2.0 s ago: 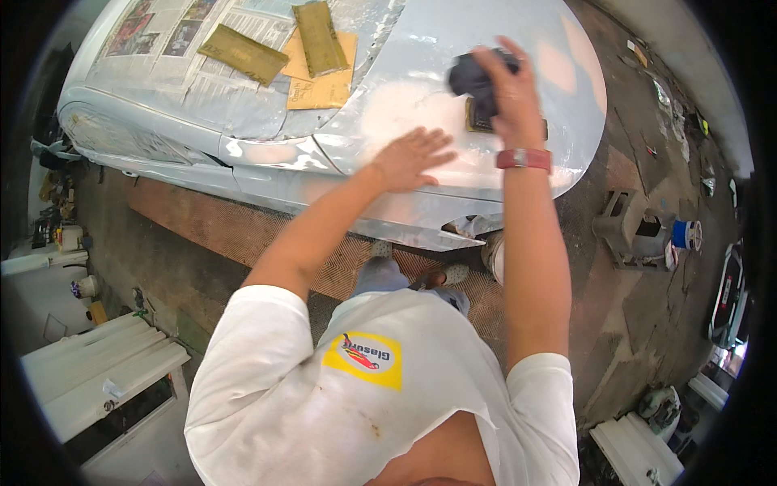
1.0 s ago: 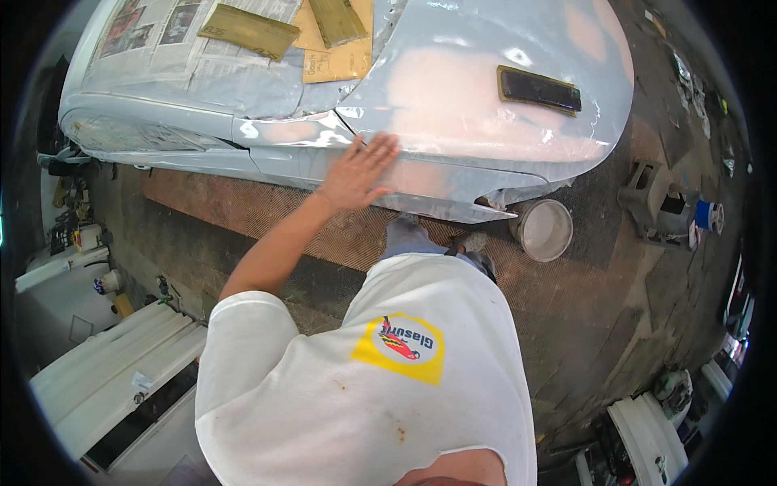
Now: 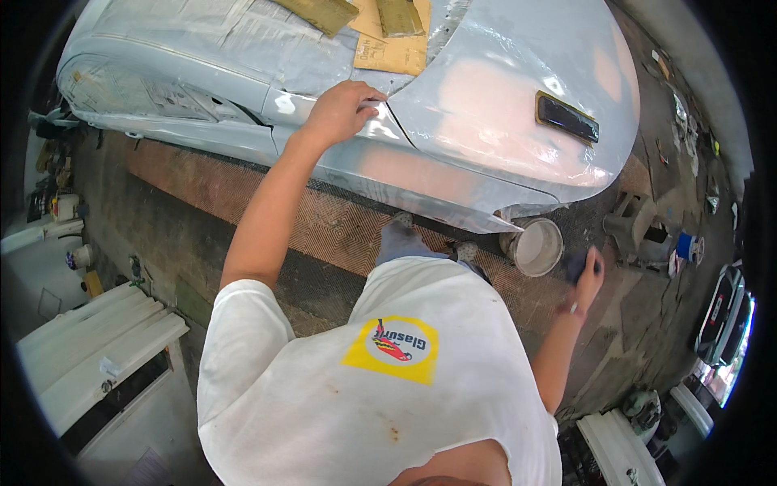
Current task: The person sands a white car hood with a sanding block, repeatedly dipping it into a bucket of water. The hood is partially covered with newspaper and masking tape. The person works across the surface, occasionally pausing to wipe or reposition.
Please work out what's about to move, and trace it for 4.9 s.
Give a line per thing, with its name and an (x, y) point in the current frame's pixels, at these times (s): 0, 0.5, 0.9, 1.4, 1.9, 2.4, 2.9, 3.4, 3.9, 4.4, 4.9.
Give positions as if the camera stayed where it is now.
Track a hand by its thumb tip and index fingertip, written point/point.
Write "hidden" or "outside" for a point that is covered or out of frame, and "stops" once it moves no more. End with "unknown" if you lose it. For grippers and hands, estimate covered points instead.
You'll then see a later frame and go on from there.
dark blue-gray rag: (579, 266) hidden hidden hidden (567, 291) (477, 106) (482, 109) (482, 109) (483, 110) (476, 121) (622, 206)
left hand: (371, 114)/(379, 98) (377, 115)/(377, 103) (381, 113)/(382, 105) (369, 114)/(371, 104) (365, 118)/(377, 103) (363, 132)/(369, 108) (357, 133)/(375, 118) (356, 142)/(379, 125) (368, 147)/(389, 125) (352, 129)/(366, 97) (482, 136)/(504, 108)
right hand: (592, 248)/(589, 248) (497, 411)/(493, 422) (510, 407)/(507, 418) (516, 405)/(515, 416) (574, 276)/(585, 275) (462, 112)/(488, 88) (463, 116)/(494, 95) (463, 118)/(491, 94) (463, 118)/(490, 93) (460, 127)/(474, 112) (640, 202)/(632, 191)

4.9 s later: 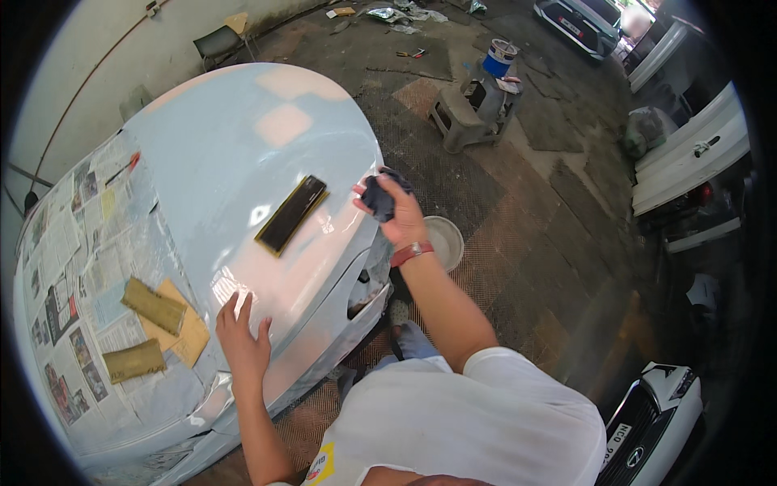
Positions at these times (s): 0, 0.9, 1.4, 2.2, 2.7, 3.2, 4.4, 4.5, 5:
dark blue-gray rag: (382, 194) (478, 287) (421, 245) (341, 199) (362, 200) (367, 202) stops
black sanding block wrapped in sandpaper: (291, 215) (293, 208) (291, 214) (263, 242) (270, 225) (292, 210) (247, 306) (244, 276) (248, 267)
left hand: (265, 323)/(248, 297) (312, 213)/(313, 178) (311, 215)/(306, 183) (280, 248)/(281, 223) (289, 224)/(290, 200) (311, 210)/(312, 190) (262, 297)/(257, 275) (257, 279)/(251, 259) (264, 266)/(259, 247)
right hand: (384, 171)/(374, 173) (476, 273)/(479, 277) (411, 234)/(412, 238) (329, 206)/(341, 190) (354, 198)/(368, 190) (359, 200)/(374, 194) stops

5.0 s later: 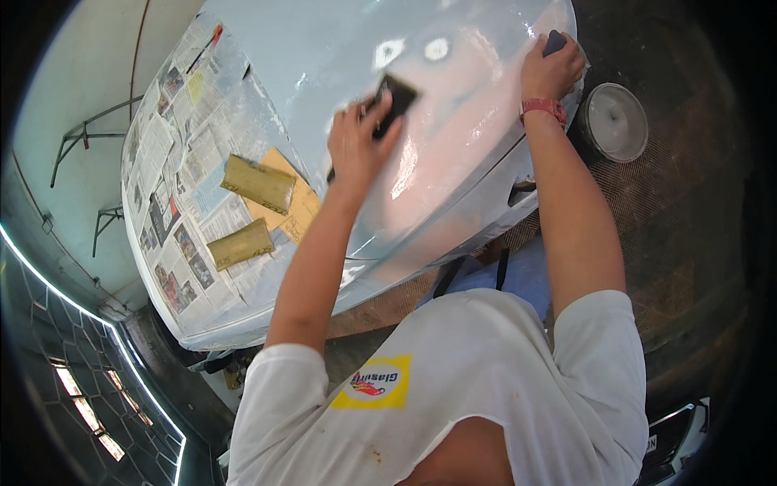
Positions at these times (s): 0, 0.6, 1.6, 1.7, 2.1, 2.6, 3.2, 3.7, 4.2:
dark blue-gray rag: (554, 44) (548, 49) (545, 48) (545, 48) (546, 48) (543, 49) (535, 49) (316, 157) (519, 52)
black sanding block wrapped in sandpaper: (373, 128) (391, 83) (420, 60) (424, 81) (433, 50) (441, 51) (398, 124) (366, 168) (357, 179)
left hand: (398, 122)/(390, 97) (417, 78)/(408, 50) (446, 66)/(446, 33) (448, 88)/(451, 53) (459, 52)/(461, 19) (467, 58)/(467, 25) (419, 129)/(421, 94) (376, 166)/(375, 141) (373, 191)/(374, 158)
right hand: (539, 36)/(564, 35) (538, 42)/(558, 39) (533, 43)/(556, 39) (534, 42)/(556, 38) (535, 43)/(555, 40) (532, 43)/(554, 37) (526, 44)/(543, 34) (296, 159)/(326, 156) (497, 59)/(523, 35)

